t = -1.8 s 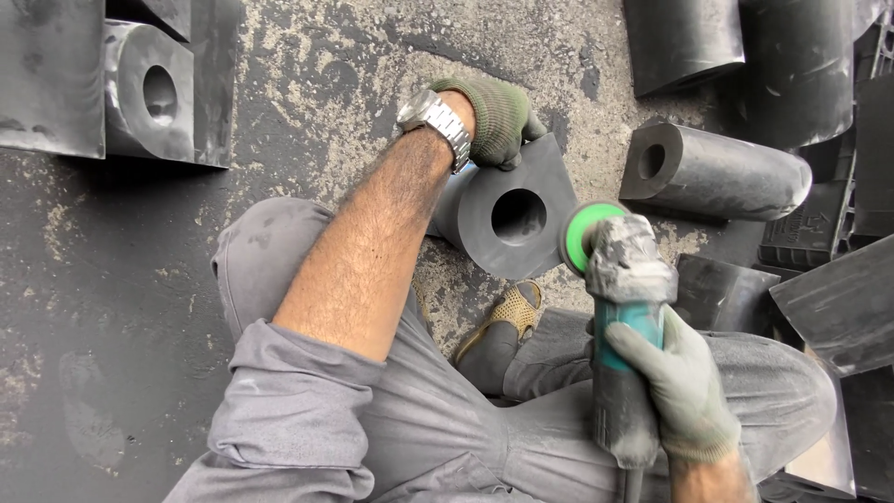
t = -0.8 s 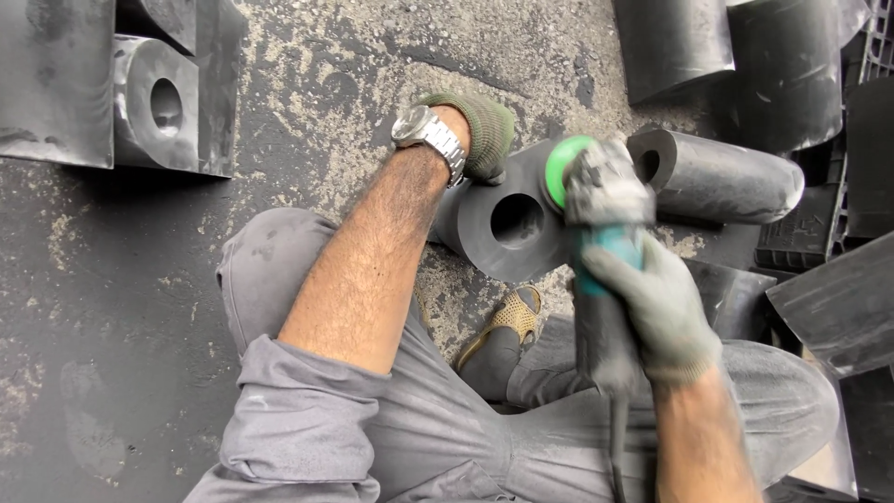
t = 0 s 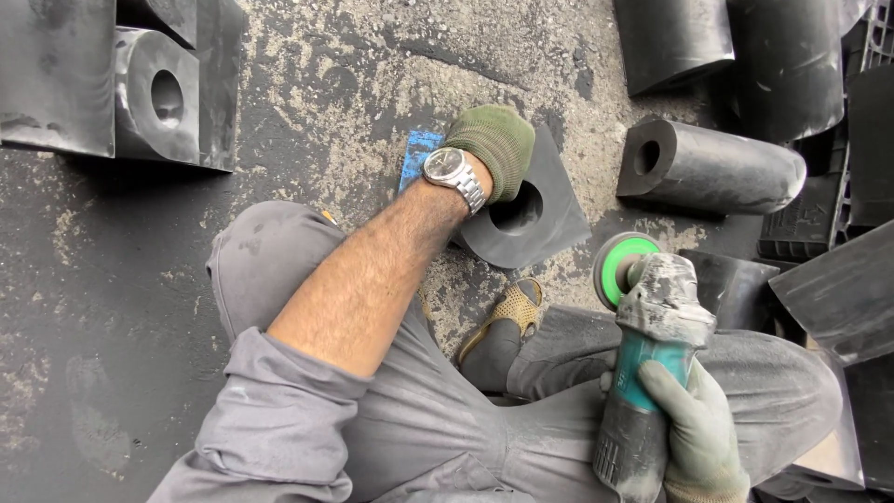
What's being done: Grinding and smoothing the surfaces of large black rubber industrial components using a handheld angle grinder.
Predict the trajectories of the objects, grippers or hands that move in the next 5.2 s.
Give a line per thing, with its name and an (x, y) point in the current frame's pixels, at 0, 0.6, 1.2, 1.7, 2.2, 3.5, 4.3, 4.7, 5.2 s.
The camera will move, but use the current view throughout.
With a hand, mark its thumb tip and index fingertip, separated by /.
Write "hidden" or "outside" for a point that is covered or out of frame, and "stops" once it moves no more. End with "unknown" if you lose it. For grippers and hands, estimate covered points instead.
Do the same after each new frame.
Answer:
teal angle grinder with green disc: (650, 356) (597, 356) (590, 328) (590, 338) (565, 351) (609, 357) (592, 341) (572, 338) (560, 337)
black rubber D-shaped block with bore: (514, 204) (520, 191) (518, 195) (517, 196) (523, 195) (527, 194) (523, 194) (521, 195) (521, 187)
left hand: (505, 193)/(494, 164) (524, 164)/(560, 136) (524, 170)/(561, 137) (523, 171)/(562, 136) (524, 165)/(563, 134) (527, 161)/(566, 131) (524, 167)/(562, 132) (522, 169)/(562, 135) (500, 158)/(514, 115)
right hand: (648, 362)/(631, 344) (588, 362)/(587, 346) (582, 336)/(579, 315) (581, 348)/(579, 325) (551, 364)/(557, 339) (593, 361)/(594, 341) (582, 347)/(583, 331) (563, 351)/(568, 329) (548, 354)/(556, 328)

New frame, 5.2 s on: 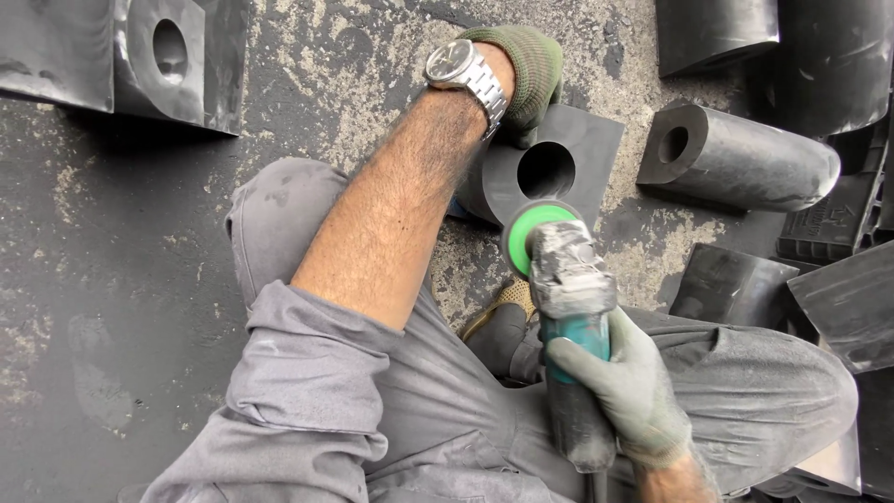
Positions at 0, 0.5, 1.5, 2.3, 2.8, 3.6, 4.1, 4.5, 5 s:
teal angle grinder with green disc: (574, 328) (566, 316) (567, 311) (602, 329) (571, 280) (584, 346) (601, 339) (587, 319) (594, 311)
left hand: (519, 138)/(536, 93) (525, 115)/(541, 87) (525, 118)/(542, 89) (527, 103)/(542, 92) (521, 101)/(548, 96) (522, 85)/(550, 98) (523, 77)/(539, 78) (530, 77)/(538, 72) (530, 78)/(548, 85)
right hand: (561, 346)/(568, 319) (553, 329)/(557, 301) (553, 322)/(557, 294) (587, 337)/(588, 313) (554, 296)/(559, 269) (572, 352)/(575, 324) (587, 341)/(586, 322) (573, 324)/(573, 303) (584, 314)/(583, 298)

